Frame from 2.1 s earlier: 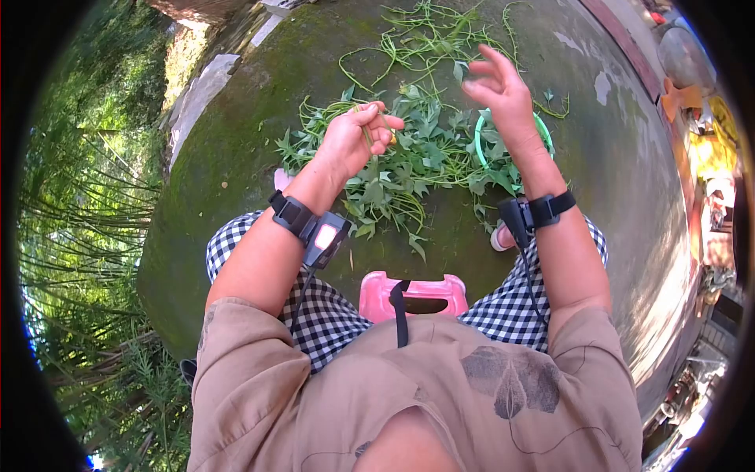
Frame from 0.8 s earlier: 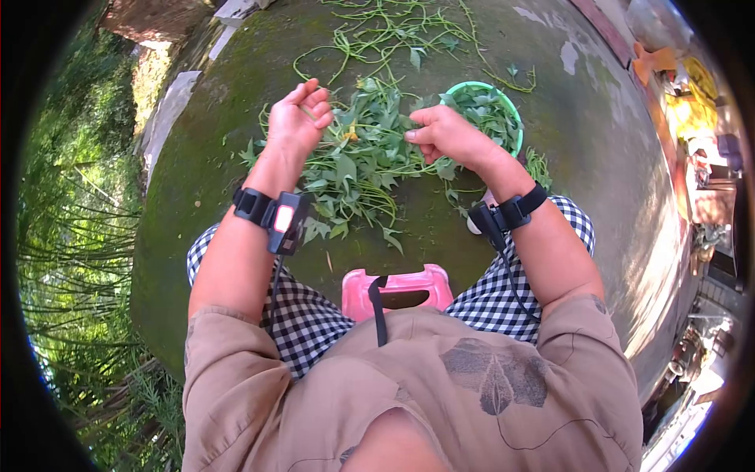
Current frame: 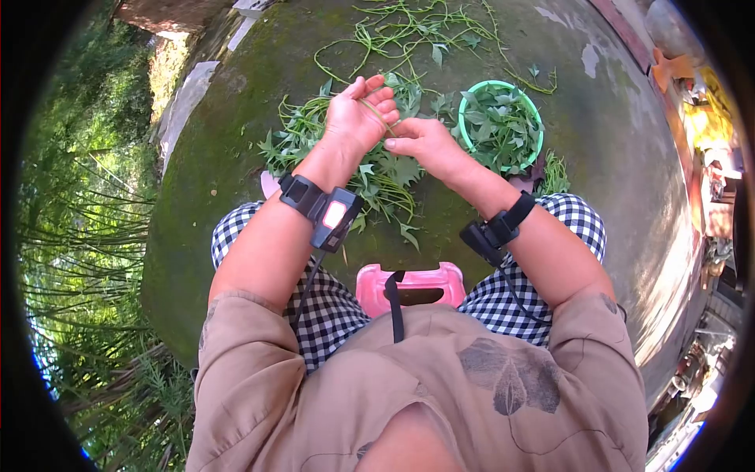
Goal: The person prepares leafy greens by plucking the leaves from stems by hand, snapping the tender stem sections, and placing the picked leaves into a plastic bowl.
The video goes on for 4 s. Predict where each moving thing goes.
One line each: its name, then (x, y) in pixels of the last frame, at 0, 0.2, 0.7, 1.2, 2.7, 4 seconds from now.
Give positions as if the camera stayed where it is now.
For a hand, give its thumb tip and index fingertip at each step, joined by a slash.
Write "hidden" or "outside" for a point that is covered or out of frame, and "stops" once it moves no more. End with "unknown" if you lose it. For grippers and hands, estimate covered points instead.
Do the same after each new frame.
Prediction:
short green stem piece: (375, 114) (391, 110) (404, 123) (398, 112) (432, 131) (383, 117)
left hand: (361, 78)/(381, 80) (364, 71)/(351, 69) (396, 128)/(397, 126) (387, 106)/(391, 112) (428, 127)/(425, 133) (375, 96)/(385, 98)
right hand: (392, 139)/(392, 136) (405, 116)/(407, 118) (412, 122)/(415, 117) (412, 126)/(417, 121) (440, 138)/(440, 131) (490, 119)/(489, 116)

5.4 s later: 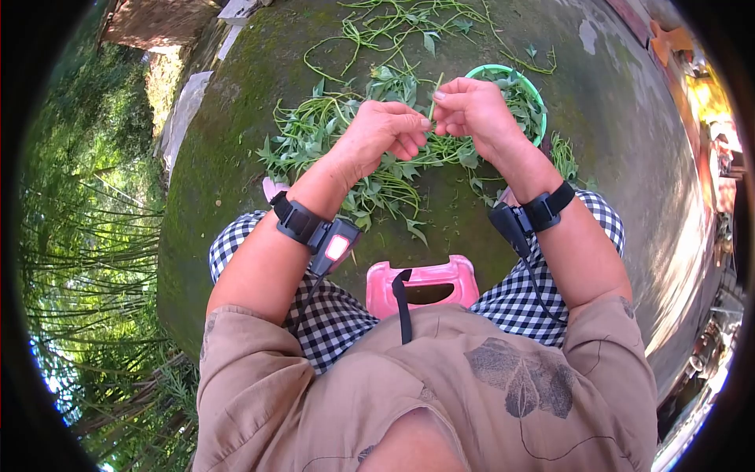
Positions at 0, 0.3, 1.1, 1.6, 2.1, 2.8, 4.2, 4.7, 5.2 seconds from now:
short green stem piece: (434, 101) (434, 101) (436, 100) (420, 114) (480, 131) hidden hidden hidden hidden
long leafy vine: hidden hidden hidden hidden hidden hidden hidden (389, 215) (391, 165)
left hand: (424, 124)/(425, 128) (424, 118)/(428, 128) (421, 121)/(418, 119) (401, 112)/(397, 113) (320, 84)/(332, 62) (318, 86)/(315, 76) (326, 104)/(320, 103) (331, 115)/(340, 112) (370, 88)/(375, 97)
right hand: (435, 94)/(437, 98) (435, 102)/(434, 106) (434, 99)/(436, 105) (420, 118)/(425, 126) (480, 137)/(485, 143) (494, 135)/(498, 125) (428, 185)/(429, 185) (402, 140)/(385, 149) (384, 127)/(384, 136)

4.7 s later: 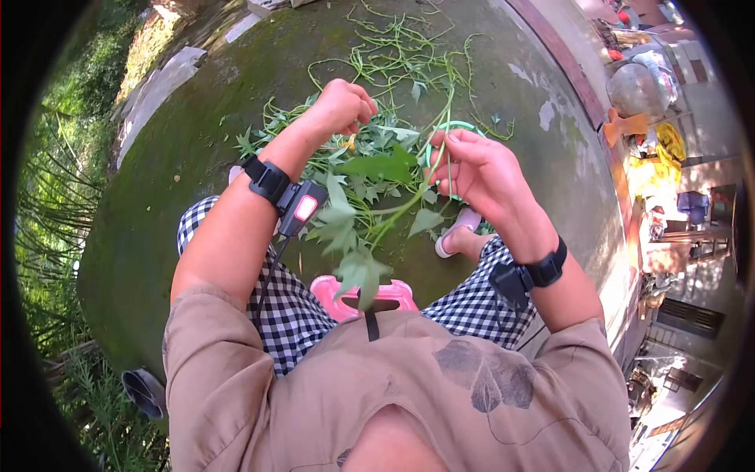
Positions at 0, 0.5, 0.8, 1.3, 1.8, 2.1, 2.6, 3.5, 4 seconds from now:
long leafy vine: (422, 189) (406, 164) (411, 151) (446, 166) (424, 150) (415, 148) (439, 151) (417, 144) (433, 135)
left hand: (368, 112)/(372, 113) (410, 103)/(408, 111) (415, 112)/(411, 118) (400, 110)/(402, 119) (424, 133)/(424, 140) (417, 130)/(415, 137) (413, 115)/(409, 118) (426, 131)/(418, 137) (398, 98)/(405, 105)
right hand: (451, 137)/(435, 141) (413, 134)/(408, 141) (411, 128)/(413, 138) (453, 124)/(450, 131) (429, 130)/(435, 135) (420, 128)/(425, 135) (448, 107)/(449, 110) (430, 119)/(433, 122) (458, 104)/(455, 107)

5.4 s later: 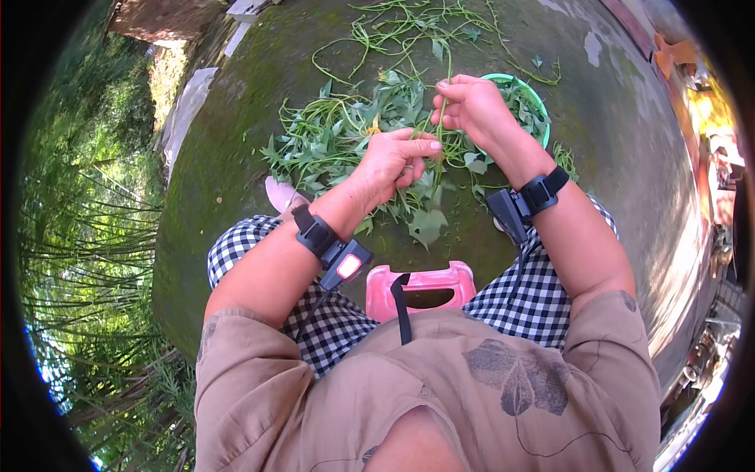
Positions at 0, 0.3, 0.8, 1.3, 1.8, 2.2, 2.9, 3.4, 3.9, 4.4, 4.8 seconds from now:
long leafy vine: (440, 139) (420, 133) (397, 138) (426, 132) (416, 133) (448, 125) (440, 129) (430, 127) (428, 120) (469, 120) (467, 124)
bunch of plucked leaves with stalks: hidden hidden hidden hidden hidden (368, 95) (404, 134) (403, 141) (381, 166) (330, 119) (360, 158)
left hand: (435, 141)/(434, 145) (421, 126)/(422, 132) (396, 112)/(401, 118) (417, 119)/(415, 129) (409, 115)/(411, 125) (350, 78)/(362, 80) (417, 140)/(418, 146) (415, 145)/(407, 155) (396, 123)/(401, 129) (303, 71)/(312, 72) (383, 99)/(389, 106)
right hand: (439, 84)/(440, 89) (436, 80)/(438, 91) (432, 149)/(435, 144) (425, 97)/(434, 106) (421, 111)/(421, 112) (453, 101)/(455, 103) (443, 104)/(453, 109) (428, 107)/(435, 113) (439, 102)/(440, 109) (484, 104)/(485, 109) (475, 98)/(479, 109)

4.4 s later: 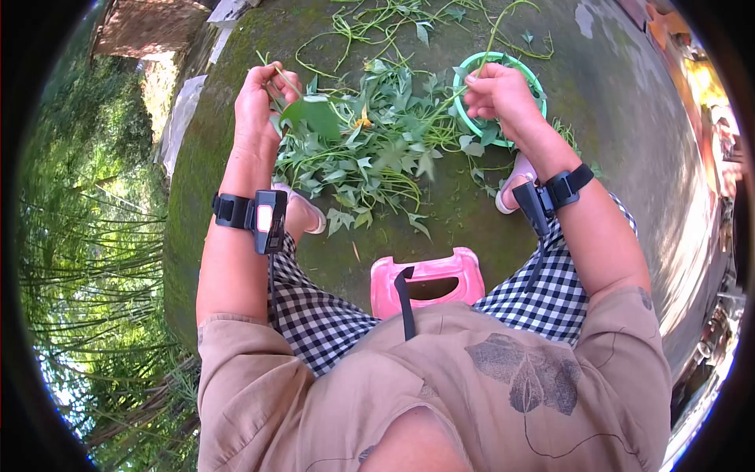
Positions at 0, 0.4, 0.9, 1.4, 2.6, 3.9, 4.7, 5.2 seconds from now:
long leafy vine: (453, 97) (451, 101) (430, 97) (416, 92) (443, 87) hidden hidden hidden
bunch of plucked leaves with stalks: (304, 112) (337, 149) (389, 145) (375, 153) (390, 138) (373, 136) (507, 88) (504, 115)
left hand: (270, 67)/(280, 67) (353, 84)/(361, 90) (416, 125)/(413, 123) (390, 120)/(391, 124) (410, 123)/(413, 123) (358, 81)/(373, 83) (370, 105)/(382, 110) (302, 101)/(318, 97)
right hand: (468, 78)/(470, 83) (457, 72)/(463, 83) (432, 66)/(442, 77) (420, 68)/(431, 77) (451, 56)/(458, 64) (356, 126)/(368, 121) (521, 92)/(533, 86) (690, 223)/(685, 200)

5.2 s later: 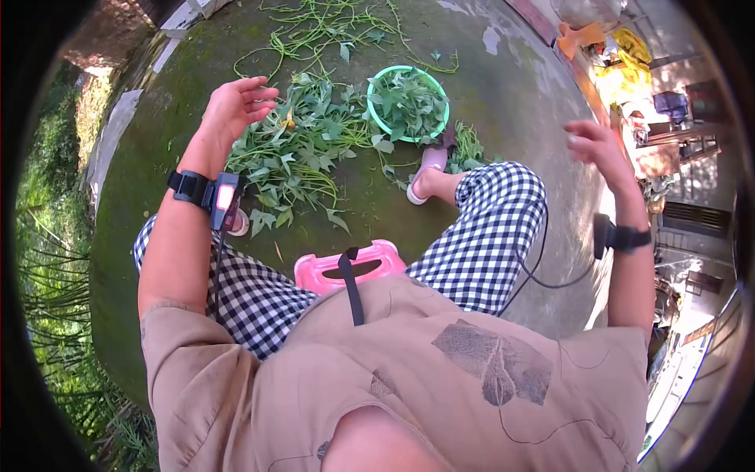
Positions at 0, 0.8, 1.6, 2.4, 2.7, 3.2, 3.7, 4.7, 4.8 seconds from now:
leafy green sprig: hidden hidden hidden (278, 176) (243, 115) (272, 97) (362, 66) (383, 80) (377, 82)
left hand: (256, 80)/(266, 81) (251, 120)/(266, 127) (189, 96)/(203, 91) (181, 91)/(194, 87) (219, 124)/(225, 144) (275, 69)/(283, 62) (348, 82)/(360, 59) (317, 38)/(323, 40) (325, 44)/(330, 44)
right hand: (574, 141)/(567, 130) (501, 176)/(493, 173) (305, 170)/(300, 176) (282, 178)/(280, 164) (263, 145)/(249, 122) (325, 109)/(323, 113) (377, 30)/(374, 44) (391, 22)/(386, 26) (381, 27)/(379, 32)

